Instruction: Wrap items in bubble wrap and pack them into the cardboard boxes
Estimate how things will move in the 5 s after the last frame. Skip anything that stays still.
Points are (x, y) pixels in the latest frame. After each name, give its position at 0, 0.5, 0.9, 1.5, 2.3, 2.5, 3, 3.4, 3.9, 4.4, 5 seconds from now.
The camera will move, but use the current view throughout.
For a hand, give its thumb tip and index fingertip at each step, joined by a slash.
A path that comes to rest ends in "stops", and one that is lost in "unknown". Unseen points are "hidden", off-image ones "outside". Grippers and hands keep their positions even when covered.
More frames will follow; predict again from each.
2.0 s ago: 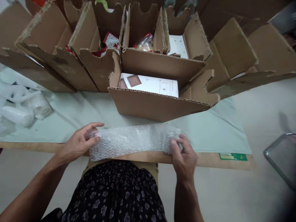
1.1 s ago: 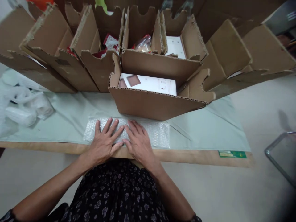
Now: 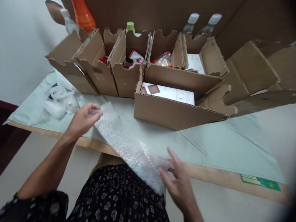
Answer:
long bubble wrap strip: (129, 148) (120, 140) (119, 124) (119, 125) (120, 128) (120, 130) (121, 132) (119, 126) (126, 146) (251, 92) (228, 101)
left hand: (103, 113)/(101, 111) (112, 129)/(116, 123) (114, 144)/(116, 130) (113, 142)/(108, 126) (113, 146)/(114, 137) (113, 145)/(116, 139) (114, 145)/(117, 138) (109, 133)/(107, 124) (120, 147)/(117, 127) (130, 145)/(132, 132) (132, 147)/(138, 143)
right hand: (160, 167)/(165, 149) (124, 185)/(119, 175) (135, 142)/(129, 133) (129, 148)/(123, 144) (127, 146)/(123, 143) (129, 146)/(125, 140) (129, 144)/(125, 138) (128, 135)/(123, 130) (133, 150)/(136, 134) (276, 100)/(268, 88) (205, 92)/(201, 96)

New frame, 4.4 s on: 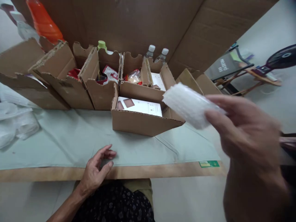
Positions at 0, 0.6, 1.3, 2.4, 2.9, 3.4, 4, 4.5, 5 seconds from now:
long bubble wrap strip: (191, 106) (181, 111) (172, 116) (191, 119) (188, 103) (186, 101) stops
cardboard box with white carton: (144, 114) (144, 114) (151, 119) (173, 136) (186, 128) (187, 125) (192, 126) (193, 126) (197, 126)
left hand: (111, 160)/(111, 145) (113, 163)/(119, 157) (129, 146)/(121, 122) (148, 180)/(135, 146) (179, 189)/(184, 155) (180, 188)/(191, 158) (183, 189)/(197, 160) (190, 188)/(205, 162) (185, 182)/(201, 160)
right hand: (202, 112)/(198, 103) (166, 104)/(165, 106) (160, 138)/(165, 124) (206, 136)/(199, 119) unknown

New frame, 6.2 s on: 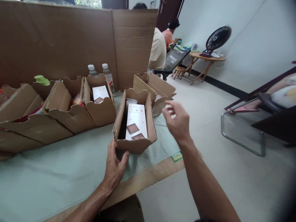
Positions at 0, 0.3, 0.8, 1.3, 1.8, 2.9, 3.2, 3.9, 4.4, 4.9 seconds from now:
long bubble wrap strip: (131, 102) (126, 97) (126, 89) (125, 86) (118, 89) (118, 86) (117, 84) hidden hidden hidden
cardboard box with white carton: (136, 123) (138, 116) (135, 104) (133, 101) (130, 104) (129, 100) (129, 99) (118, 94) stops
taped cardboard box with white carton: (100, 101) (100, 101) (100, 101) (100, 101) (100, 101) (100, 101) (100, 101) (100, 101) (90, 112) (129, 168)
cardboard box with red packet: (155, 91) (155, 91) (155, 91) (153, 92) (151, 93) (151, 93) (149, 92) (147, 90) stops
left hand: (127, 150)/(121, 139) (127, 139)/(126, 126) (126, 129)/(121, 117) (126, 121)/(122, 113) (123, 125)/(120, 123) (123, 126)/(119, 119) (125, 127)/(119, 118) (86, 150)/(89, 142) (66, 170)/(73, 160) (79, 178)/(79, 145)
right hand: (160, 110)/(158, 104) (153, 110)/(141, 107) (164, 111)/(173, 103) (151, 108)/(152, 100) (151, 111)/(149, 105) (151, 110)/(149, 105) (149, 108)/(147, 104) (112, 112)/(110, 101) (93, 113)/(91, 114) (182, 221)/(195, 175)

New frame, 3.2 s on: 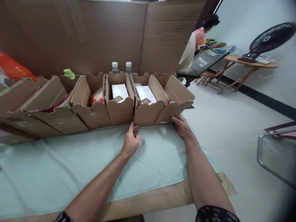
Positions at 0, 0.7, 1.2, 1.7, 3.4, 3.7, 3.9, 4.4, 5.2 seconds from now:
cardboard box with white carton: (148, 103) (143, 99) stops
taped cardboard box with white carton: (120, 100) (120, 100) (108, 114) (141, 194) (95, 128) stops
bubble wrap strip: hidden outside outside outside outside outside outside outside (65, 193)
left hand: (139, 133)/(133, 121) (97, 152)/(101, 142) (76, 169)/(83, 159) (88, 186)/(93, 148) outside outside outside outside (33, 194)/(40, 174)
right hand: (171, 117)/(168, 111) (131, 118)/(130, 104) (112, 116)/(109, 117) outside unknown

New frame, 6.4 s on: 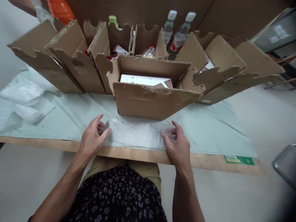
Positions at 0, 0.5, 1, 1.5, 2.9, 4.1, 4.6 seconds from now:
bubble wrap strip: (136, 134) (134, 134) (144, 135) (142, 135) (142, 136) (146, 136) (145, 136)
left hand: (107, 127)/(102, 115) (124, 138)/(129, 133) (121, 139)/(126, 133) (118, 128)/(118, 121) (119, 131)/(118, 132) (128, 143)/(125, 148) (126, 147)/(130, 137)
right hand: (165, 132)/(172, 122) (137, 137)/(134, 129) (171, 138)/(169, 130) (169, 133)/(171, 127) (166, 136)/(166, 135) (151, 153)/(157, 142) (140, 158)/(136, 153)

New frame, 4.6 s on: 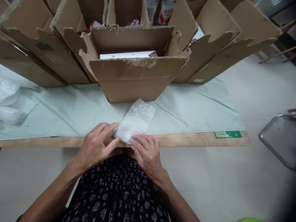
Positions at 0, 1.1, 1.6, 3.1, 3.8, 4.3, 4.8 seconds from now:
bubble wrap strip: (136, 122) (135, 121) (133, 120) (135, 135) (174, 44) (169, 51) hidden
left hand: (116, 135)/(120, 125) (122, 136)/(126, 127) (126, 125)/(128, 118) (128, 141)/(134, 139) (116, 127)/(120, 128) stops
right hand: (133, 144)/(128, 140) (140, 134)/(135, 131) (139, 131)/(135, 127) (146, 131)/(145, 132) (185, 38)/(189, 39) (176, 42)/(181, 42) (162, 52)/(162, 54)

